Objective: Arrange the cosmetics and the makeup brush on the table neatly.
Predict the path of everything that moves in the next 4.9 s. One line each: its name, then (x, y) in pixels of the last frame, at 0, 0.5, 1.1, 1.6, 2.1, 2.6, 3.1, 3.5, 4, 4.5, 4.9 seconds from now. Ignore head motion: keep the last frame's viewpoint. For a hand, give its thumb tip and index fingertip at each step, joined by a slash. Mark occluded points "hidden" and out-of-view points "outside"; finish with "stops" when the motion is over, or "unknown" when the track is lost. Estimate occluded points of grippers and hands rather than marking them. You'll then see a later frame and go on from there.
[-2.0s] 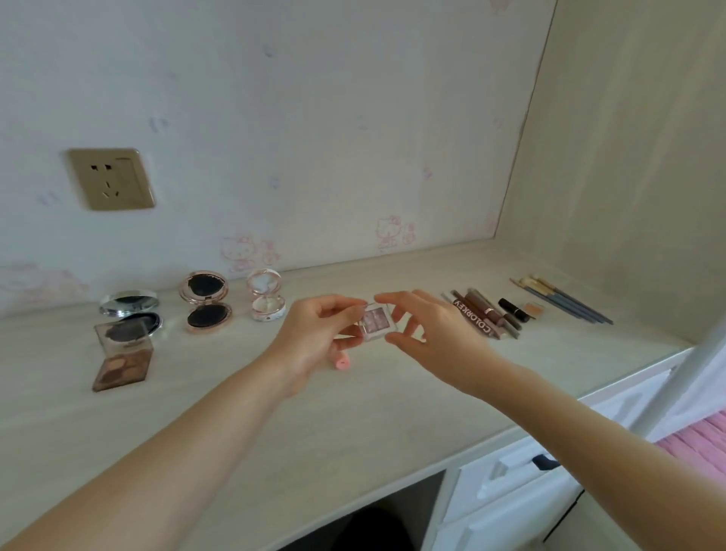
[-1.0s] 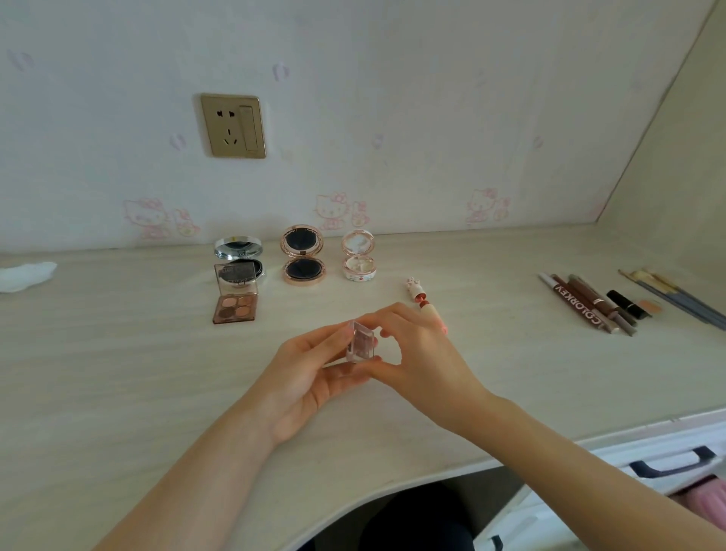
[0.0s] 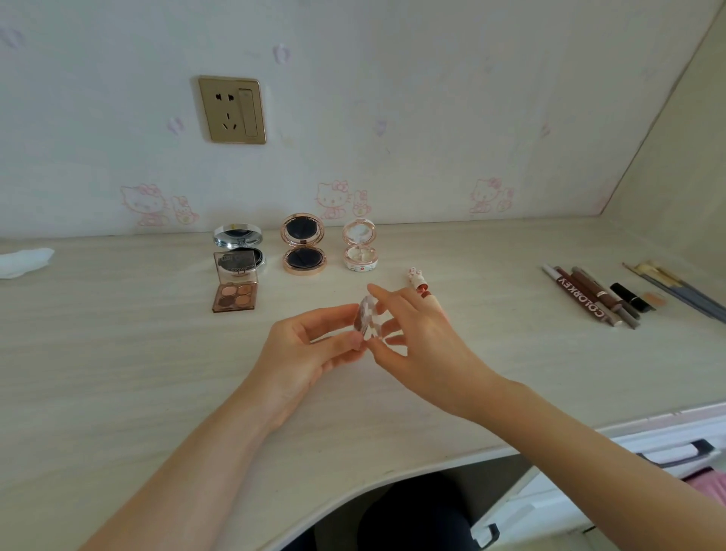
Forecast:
pink eyeshadow in clear square case: (368, 319) (345, 308) (318, 310) (309, 304) (308, 292) stops
left hand: (361, 337)/(360, 311) (328, 302)/(356, 313) (317, 319)/(312, 302) (305, 324)/(303, 305) (319, 323)/(303, 289) (320, 325)/(308, 293) (351, 325)/(353, 304) (476, 317)/(480, 297) (609, 307)/(610, 301) (660, 284)/(637, 275) (651, 293)/(637, 288)
right hand: (366, 338)/(364, 282) (366, 296)/(353, 281) (326, 275)/(319, 283) (312, 271)/(308, 281) (312, 258)/(299, 256) (310, 255)/(297, 252) (399, 280)/(389, 262) (529, 310)/(517, 289) (664, 334)/(647, 320) (658, 293)/(673, 309) (651, 292)/(666, 317)

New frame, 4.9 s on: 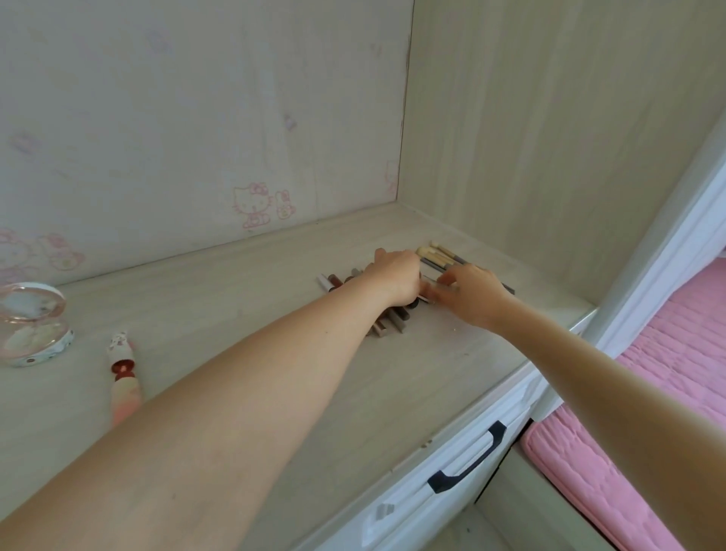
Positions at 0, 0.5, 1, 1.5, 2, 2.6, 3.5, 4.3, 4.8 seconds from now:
orange eyeshadow in clear square case: (428, 289) (449, 283) (334, 284) (95, 411) outside outside outside outside outside
left hand: (421, 281)/(413, 277) (438, 272)/(438, 269) (320, 262)/(321, 259) (53, 413)/(64, 401) outside outside outside outside outside
right hand: (418, 282)/(443, 302) (445, 288)/(453, 277) (342, 277)/(342, 257) (122, 408)/(95, 384) outside outside outside outside (4, 369)/(5, 368)

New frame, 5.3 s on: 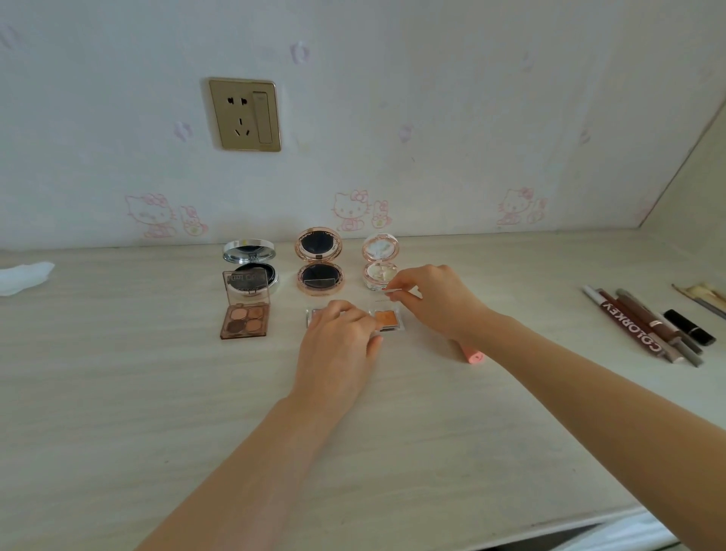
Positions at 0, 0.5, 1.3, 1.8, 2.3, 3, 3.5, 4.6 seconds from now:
brown and rose-gold lipstick: (666, 333) (666, 333) (666, 333) (666, 333) (666, 333) (666, 333) (662, 333) (680, 303)
brown lipstick cap: (640, 314) (640, 314) (640, 314) (640, 314) (640, 314) (640, 314) (645, 312) (654, 276)
left hand: (377, 333)/(378, 329) (388, 335)/(387, 330) (386, 337)/(391, 327) (390, 345)/(404, 329) (519, 367)/(531, 356) (619, 337)/(627, 330) (627, 292)/(623, 280) (649, 266)/(646, 259)
right hand: (394, 291)/(388, 288) (400, 280)/(394, 283) (407, 285)/(397, 282) (469, 303)/(456, 283) (595, 368)/(578, 345) (704, 371)/(676, 356) (680, 330)/(670, 318) (694, 317)/(683, 300)

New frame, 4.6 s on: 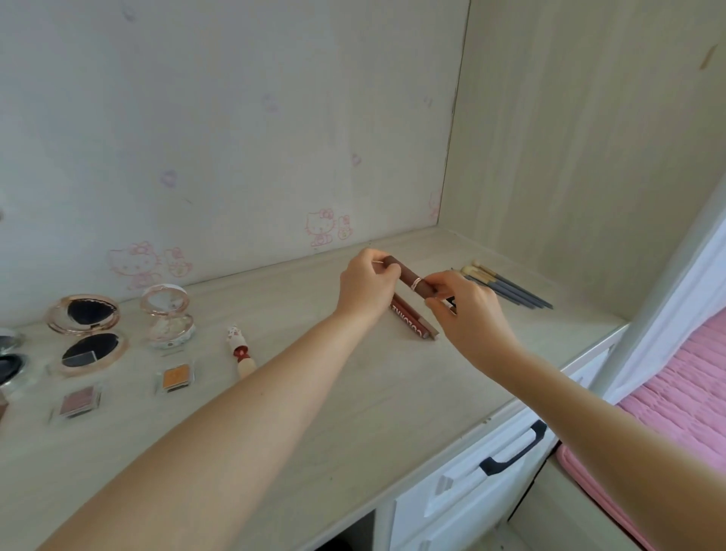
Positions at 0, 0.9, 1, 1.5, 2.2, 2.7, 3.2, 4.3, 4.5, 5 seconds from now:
brown and rose-gold lipstick: (424, 289) (204, 369) (159, 388) (16, 484) hidden hidden (9, 505) (1, 459) (43, 436) (179, 292)
brown lipstick cap: (400, 270) (172, 329) (136, 344) (74, 446) (78, 481) (65, 487) (69, 476) (101, 444) (119, 416) (224, 295)
left hand: (392, 263)/(393, 257) (194, 344)/(204, 348) (162, 359)/(167, 366) (65, 466)/(71, 442) (60, 491)/(66, 479) (64, 502)/(54, 493) (42, 519)/(41, 475) (14, 456)/(31, 445) (54, 426)/(62, 408) (189, 289)/(179, 285)
right hand: (430, 298)/(421, 286) (201, 390)/(212, 377) (174, 405)/(177, 400) (108, 443)/(109, 403) (82, 481)/(87, 466) (71, 485)/(74, 471) (95, 479)/(66, 448) (111, 444)/(93, 423) (129, 411)/(111, 390) (228, 294)/(221, 283)

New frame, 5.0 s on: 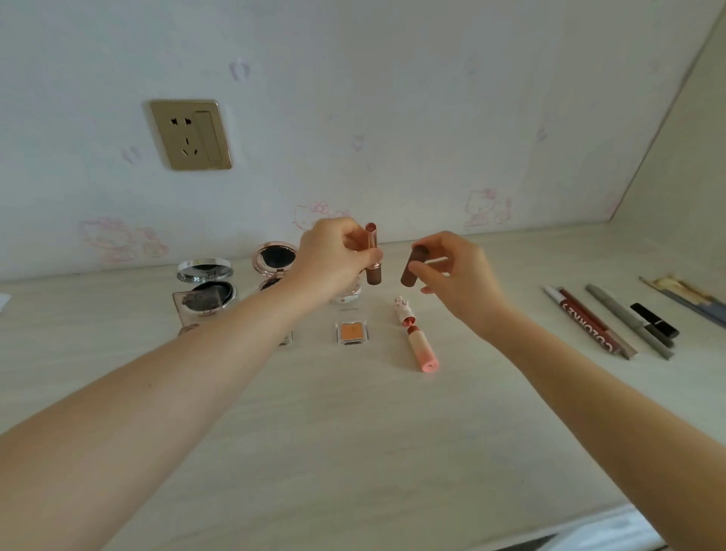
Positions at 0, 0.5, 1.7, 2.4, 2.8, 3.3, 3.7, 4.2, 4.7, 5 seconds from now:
black lipstick: (667, 329) (667, 329) (667, 329) (667, 329) (667, 329) (667, 329) (665, 328) (678, 296) (563, 315) (473, 332)
black lipstick cap: (645, 314) (645, 314) (645, 314) (645, 314) (645, 314) (645, 314) (646, 313) (650, 276) (541, 283) (460, 298)
left hand: (380, 254)/(372, 249) (388, 254)/(384, 247) (386, 260)/(376, 249) (428, 242)/(434, 233) (558, 294)/(559, 280) (633, 304)/(628, 286) (632, 307)/(622, 314) (661, 278)/(640, 269) (556, 296)/(538, 287) (472, 307)/(465, 304)
right hand: (414, 265)/(411, 253) (406, 272)/(404, 265) (403, 275)/(405, 253) (509, 302)/(502, 284) (635, 322)/(622, 305) (688, 320)/(677, 323) (670, 327)/(666, 328) (679, 297)/(675, 290) (570, 320)/(574, 315) (501, 330)/(495, 313)

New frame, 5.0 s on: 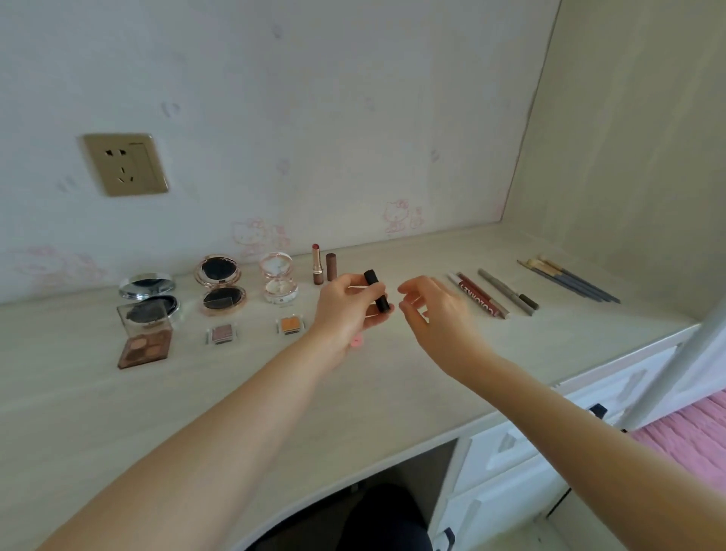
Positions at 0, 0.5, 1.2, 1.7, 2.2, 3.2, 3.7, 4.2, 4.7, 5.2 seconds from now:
black lipstick: (382, 303) hidden hidden hidden (263, 364) (282, 345) (309, 285) (321, 270) (322, 279) (324, 277)
black lipstick cap: (372, 279) (313, 330) (298, 359) (293, 365) (284, 369) (314, 348) (351, 285) (342, 273) (338, 282) (337, 281)
left hand: (381, 285)/(378, 285) (310, 338)/(312, 336) (290, 364)/(280, 360) (287, 369)/(281, 364) (279, 371)/(274, 365) (290, 356)/(295, 336) (322, 286)/(314, 280) (330, 273)/(321, 267) (329, 283)/(322, 280) (334, 283)/(323, 276)
right hand: (403, 299)/(399, 289) (328, 335)/(312, 308) (303, 359)/(298, 353) (299, 369)/(293, 360) (288, 376)/(287, 360) (311, 356)/(305, 339) (351, 289)/(343, 272) (340, 277)/(343, 269) (339, 284)/(340, 277) (340, 283)/(340, 275)

